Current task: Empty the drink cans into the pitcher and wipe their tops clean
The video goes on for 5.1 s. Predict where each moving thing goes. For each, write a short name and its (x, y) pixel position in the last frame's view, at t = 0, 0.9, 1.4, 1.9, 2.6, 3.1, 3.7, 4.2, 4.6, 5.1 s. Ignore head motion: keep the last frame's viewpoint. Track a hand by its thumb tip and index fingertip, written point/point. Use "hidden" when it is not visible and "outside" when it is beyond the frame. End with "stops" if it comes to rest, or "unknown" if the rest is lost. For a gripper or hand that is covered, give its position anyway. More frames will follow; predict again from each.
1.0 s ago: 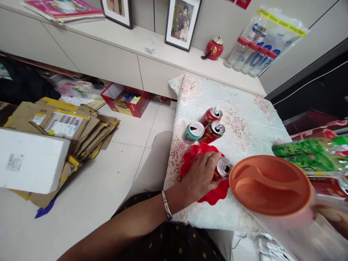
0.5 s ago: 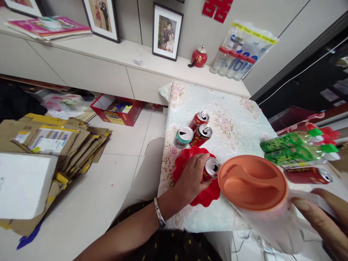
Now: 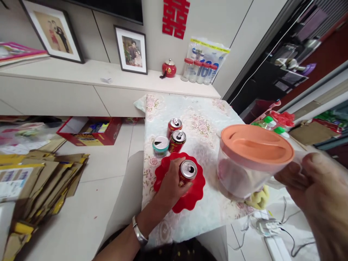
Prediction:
clear pitcher with orange lid: (249, 161) (229, 144) stops
yellow cloth: (259, 198) (259, 198) (259, 198) (259, 198) (248, 186) (249, 185) (238, 182) (238, 184) (239, 185) (238, 189)
left hand: (189, 181)/(185, 160) (190, 185)/(187, 162) (199, 186)/(188, 163) (200, 187)/(186, 161) (194, 185)/(187, 160) (196, 186)/(188, 161) (199, 186)/(191, 164) (198, 187)/(191, 163) (198, 187)/(190, 163) (196, 185)/(190, 164)
right hand: (297, 153)/(308, 173) (256, 147)/(257, 162) (256, 149)/(250, 162) (266, 160)/(250, 157) (234, 193)/(233, 194) (219, 183)/(215, 175) (207, 179)/(197, 182) (209, 176)/(200, 178) (207, 179)/(197, 179) (197, 187)/(189, 186)

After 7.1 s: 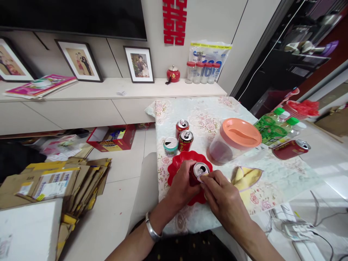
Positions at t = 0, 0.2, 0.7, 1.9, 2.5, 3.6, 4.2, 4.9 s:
yellow cloth: (243, 184) (243, 184) (243, 184) (239, 189) (239, 190) (238, 190) (235, 192) (236, 192)
left hand: (204, 185)/(199, 165) (205, 184)/(199, 166) (204, 184)/(199, 165) (201, 184)/(196, 161) (203, 182)/(197, 160) (201, 183)/(195, 159) (196, 183)/(195, 162) (199, 182)/(195, 160)
right hand: (206, 184)/(199, 183) (211, 183)/(203, 179) (212, 175)/(205, 175) (211, 175)/(204, 169) (210, 169)/(203, 164) (209, 173)/(205, 166) (202, 178)/(197, 178) (207, 170)/(202, 167)

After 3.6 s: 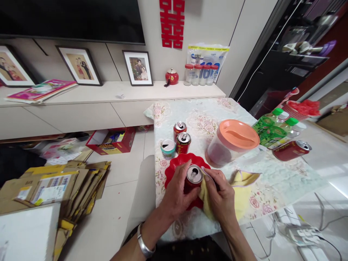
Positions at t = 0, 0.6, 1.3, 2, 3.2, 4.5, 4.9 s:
yellow cloth: (237, 194) (234, 196) (234, 196) (232, 196) (231, 197) stops
right hand: (207, 176)/(202, 169) (200, 181)/(195, 181) (205, 173)/(200, 170) (199, 179)/(196, 180) (198, 182)/(192, 177) (196, 178)/(191, 176) (198, 177)/(194, 180)

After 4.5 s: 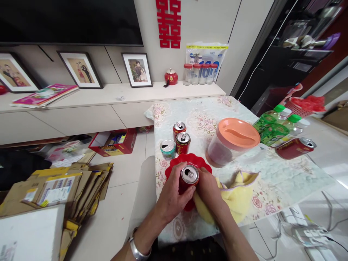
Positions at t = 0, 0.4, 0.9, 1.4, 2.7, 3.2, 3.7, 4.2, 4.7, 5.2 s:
right hand: (196, 178)/(191, 176) (198, 177)/(194, 180) (200, 171)/(196, 170) (195, 172)/(191, 173) (197, 180)/(198, 185) (199, 174)/(198, 178) (198, 178)/(191, 173) (201, 172)/(199, 168) (194, 162)/(191, 163) (193, 172)/(190, 175)

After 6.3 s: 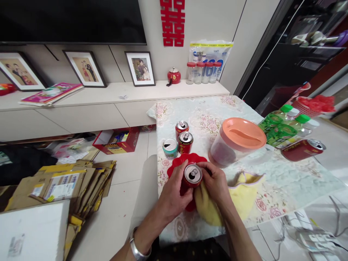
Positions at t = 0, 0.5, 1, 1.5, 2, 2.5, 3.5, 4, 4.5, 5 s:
yellow cloth: (231, 199) (231, 200) (228, 198) (231, 198) (228, 198) (226, 198) (231, 196) (223, 200) stops
left hand: (188, 188)/(188, 161) (191, 186)/(187, 164) (196, 184)/(186, 164) (196, 182)/(189, 160) (193, 182)/(187, 163) (198, 183)/(191, 161) (199, 181)/(191, 163) (200, 183)/(191, 163) (201, 186)/(195, 164) (201, 188)/(188, 159)
right hand: (199, 167)/(194, 166) (199, 175)/(192, 173) (202, 172)/(201, 168) (201, 183)/(203, 185) (201, 173)/(200, 172) (203, 166)/(197, 168) (197, 177)/(191, 183) (204, 180)/(197, 180) (200, 164)/(198, 171) (200, 163)/(201, 168)

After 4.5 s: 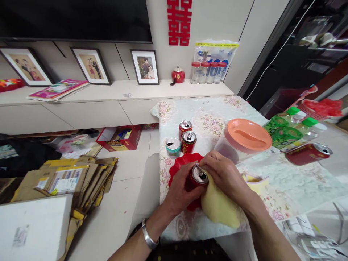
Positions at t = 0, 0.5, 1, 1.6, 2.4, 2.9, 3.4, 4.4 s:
yellow cloth: (224, 202) (226, 200) (226, 201) (225, 202) (226, 201) (226, 203) (224, 203) (235, 200)
left hand: (205, 187)/(199, 164) (204, 188)/(192, 158) (208, 189)/(197, 165) (207, 190)/(197, 166) (206, 188)/(198, 166) (208, 189)/(198, 165) (207, 189)/(198, 165) (205, 191)/(198, 162)
right hand: (205, 164)/(202, 171) (204, 163)/(205, 168) (209, 170)/(209, 175) (205, 167)/(202, 173) (217, 165)/(213, 163) (209, 183)/(204, 184) (212, 179)/(208, 181) (205, 177)/(203, 177)

